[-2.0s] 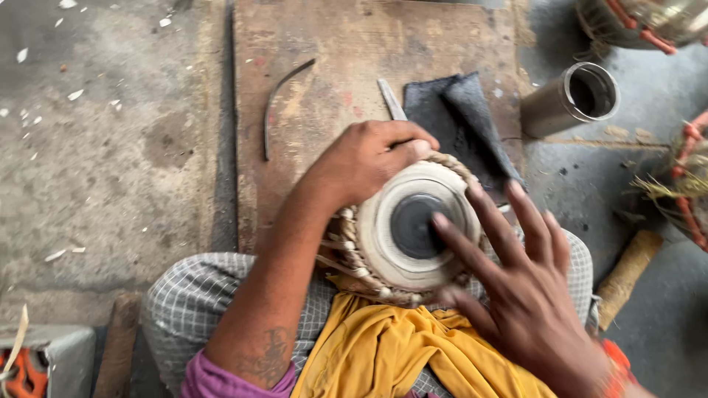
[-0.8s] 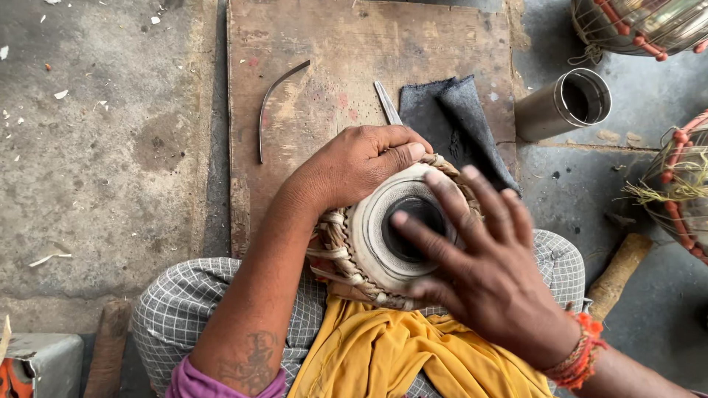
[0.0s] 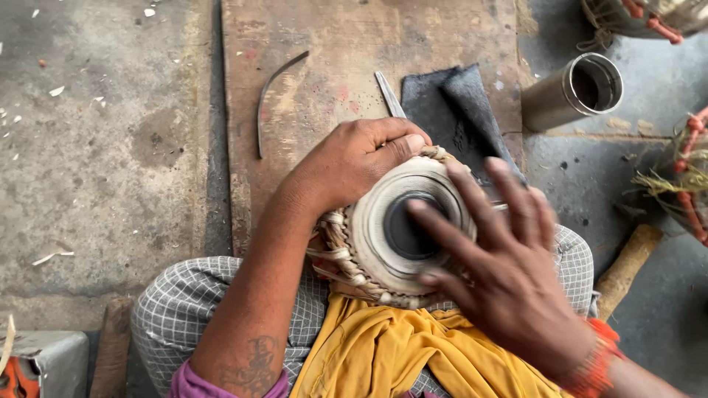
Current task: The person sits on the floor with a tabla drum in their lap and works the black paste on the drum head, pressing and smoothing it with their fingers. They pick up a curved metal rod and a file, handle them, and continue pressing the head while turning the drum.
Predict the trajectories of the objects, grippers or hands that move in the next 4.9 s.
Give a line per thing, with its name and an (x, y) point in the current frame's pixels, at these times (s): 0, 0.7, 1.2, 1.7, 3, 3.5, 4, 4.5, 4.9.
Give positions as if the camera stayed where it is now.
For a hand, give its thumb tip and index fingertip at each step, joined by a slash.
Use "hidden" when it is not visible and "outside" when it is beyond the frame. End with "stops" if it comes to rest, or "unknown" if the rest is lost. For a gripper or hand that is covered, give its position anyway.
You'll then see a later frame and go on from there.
left hand: (421, 140)/(425, 146) (424, 143)/(431, 130) (422, 146)/(432, 141) (422, 145)/(430, 141) (423, 152)/(434, 140) (420, 149)/(430, 144) (419, 150)/(428, 143) (418, 149)/(427, 141) (401, 150)/(399, 147)
right hand: (420, 290)/(416, 216) (435, 312)/(416, 236) (423, 307)/(414, 231) (414, 303)/(407, 227) (423, 314)/(410, 237) (413, 312)/(408, 232) (412, 297)/(409, 220) (418, 293)/(417, 217) (423, 291)/(423, 215)

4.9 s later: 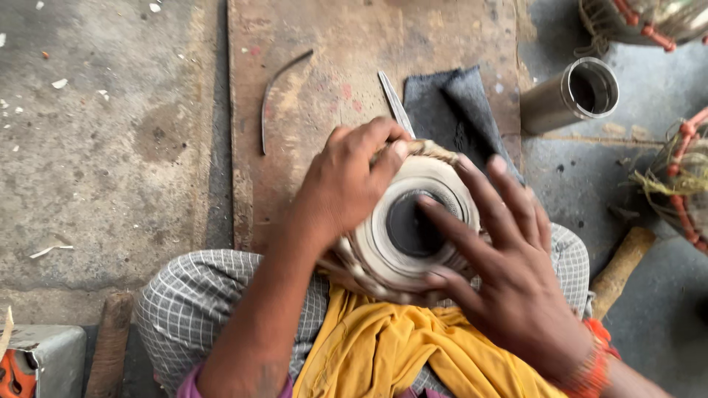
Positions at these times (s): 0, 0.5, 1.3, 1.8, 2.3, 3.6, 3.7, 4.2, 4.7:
left hand: (405, 148)/(402, 145) (424, 148)/(435, 140) (420, 142)/(431, 137) (420, 144)/(425, 135) (417, 143)/(424, 138) (415, 140)/(418, 123) (417, 143)/(428, 124) (414, 142)/(428, 129) (410, 141)/(425, 126)
right hand: (427, 285)/(427, 211) (421, 301)/(412, 224) (418, 300)/(417, 223) (428, 306)/(419, 227) (417, 305)/(412, 224) (424, 304)/(419, 224) (421, 308)/(413, 228) (422, 294)/(418, 215) (414, 284)/(413, 212)

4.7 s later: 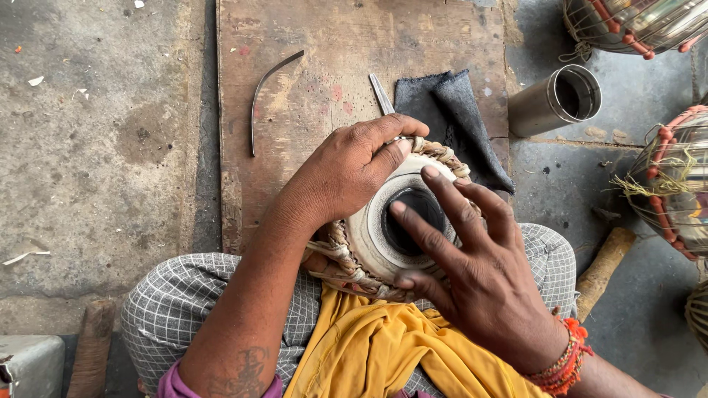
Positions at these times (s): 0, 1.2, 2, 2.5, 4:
left hand: (403, 144)/(418, 129) (401, 148)/(407, 143) (407, 152)/(418, 138) (400, 151)/(408, 140) (406, 143)/(402, 119)
right hand: (408, 287)/(407, 215) (408, 286)/(407, 214) (407, 305)/(401, 234) (423, 273)/(430, 209) (417, 309)/(412, 233)

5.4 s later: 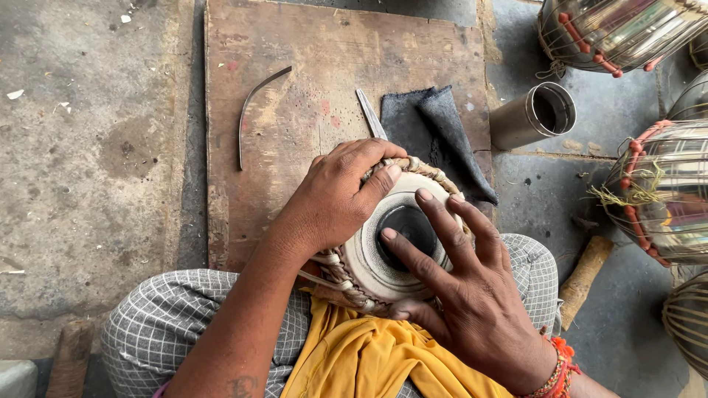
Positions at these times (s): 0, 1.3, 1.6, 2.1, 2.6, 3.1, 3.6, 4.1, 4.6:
left hand: (394, 168)/(398, 157) (398, 169)/(403, 153) (381, 160)/(375, 148) (399, 171)/(407, 150) (381, 160)/(380, 146) (392, 166)/(400, 143) (385, 162)/(393, 143) (391, 164)/(398, 144) (386, 169)/(397, 150)
right hand: (395, 311)/(390, 237) (402, 299)/(401, 229) (416, 301)/(419, 228) (400, 322)/(393, 247) (424, 291)/(423, 224) (403, 322)/(394, 245) (409, 288)/(414, 218) (404, 331)/(395, 249) (395, 299)/(398, 224)

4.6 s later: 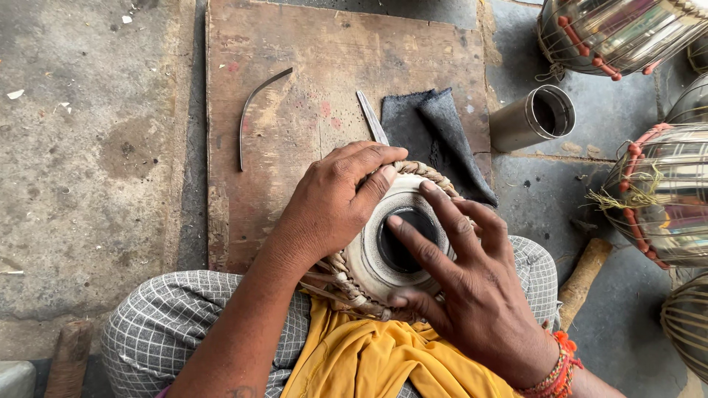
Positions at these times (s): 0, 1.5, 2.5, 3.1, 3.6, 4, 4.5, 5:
left hand: (387, 171)/(398, 152) (381, 165)/(355, 148) (380, 171)/(365, 165) (393, 181)/(405, 158) (374, 165)/(351, 138) (384, 169)/(397, 146) (381, 171)/(396, 148) (391, 165)/(389, 139)
right hand: (395, 301)/(398, 226) (422, 295)/(421, 231) (422, 286)/(424, 227) (395, 312)/(397, 242) (419, 298)/(422, 232) (396, 326)/(392, 247) (397, 294)/(402, 226) (413, 325)/(409, 242)

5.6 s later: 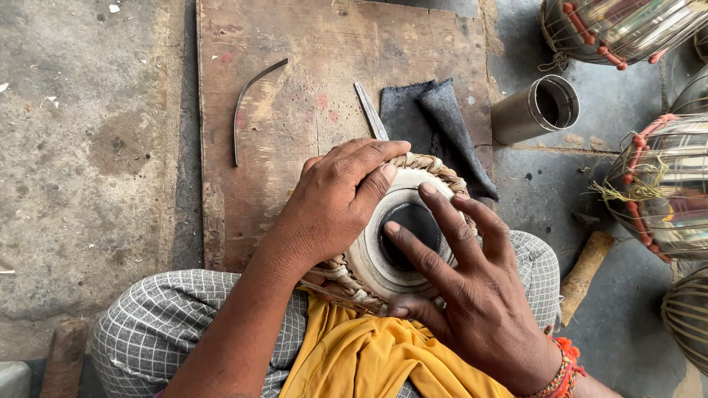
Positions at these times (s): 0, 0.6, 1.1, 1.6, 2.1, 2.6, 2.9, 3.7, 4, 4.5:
small tabla drum with leather straps: (395, 237) (392, 232) (391, 235) (390, 235) (378, 237) stops
curved flat metal strip: (241, 98) (241, 98) (241, 98) (241, 98) (245, 90) (243, 23) (447, 118) (476, 143) (475, 160) (506, 173)
left hand: (388, 169)/(402, 144) (373, 160)/(352, 143) (382, 167)/(392, 139) (374, 165)/(387, 142) (244, 111)/(228, 88) (250, 39)/(243, 27) (439, 114)/(453, 110) (466, 156)/(472, 153) (464, 162)/(471, 160) (506, 168)/(492, 162)
right hand: (392, 309)/(392, 231) (422, 291)/(425, 220) (391, 318)/(388, 241) (397, 278)/(407, 212) (460, 144)/(459, 122) (447, 125)/(411, 118) (457, 132)/(434, 111) (509, 153)/(483, 129) (514, 149)/(503, 135) (518, 146)/(509, 145)

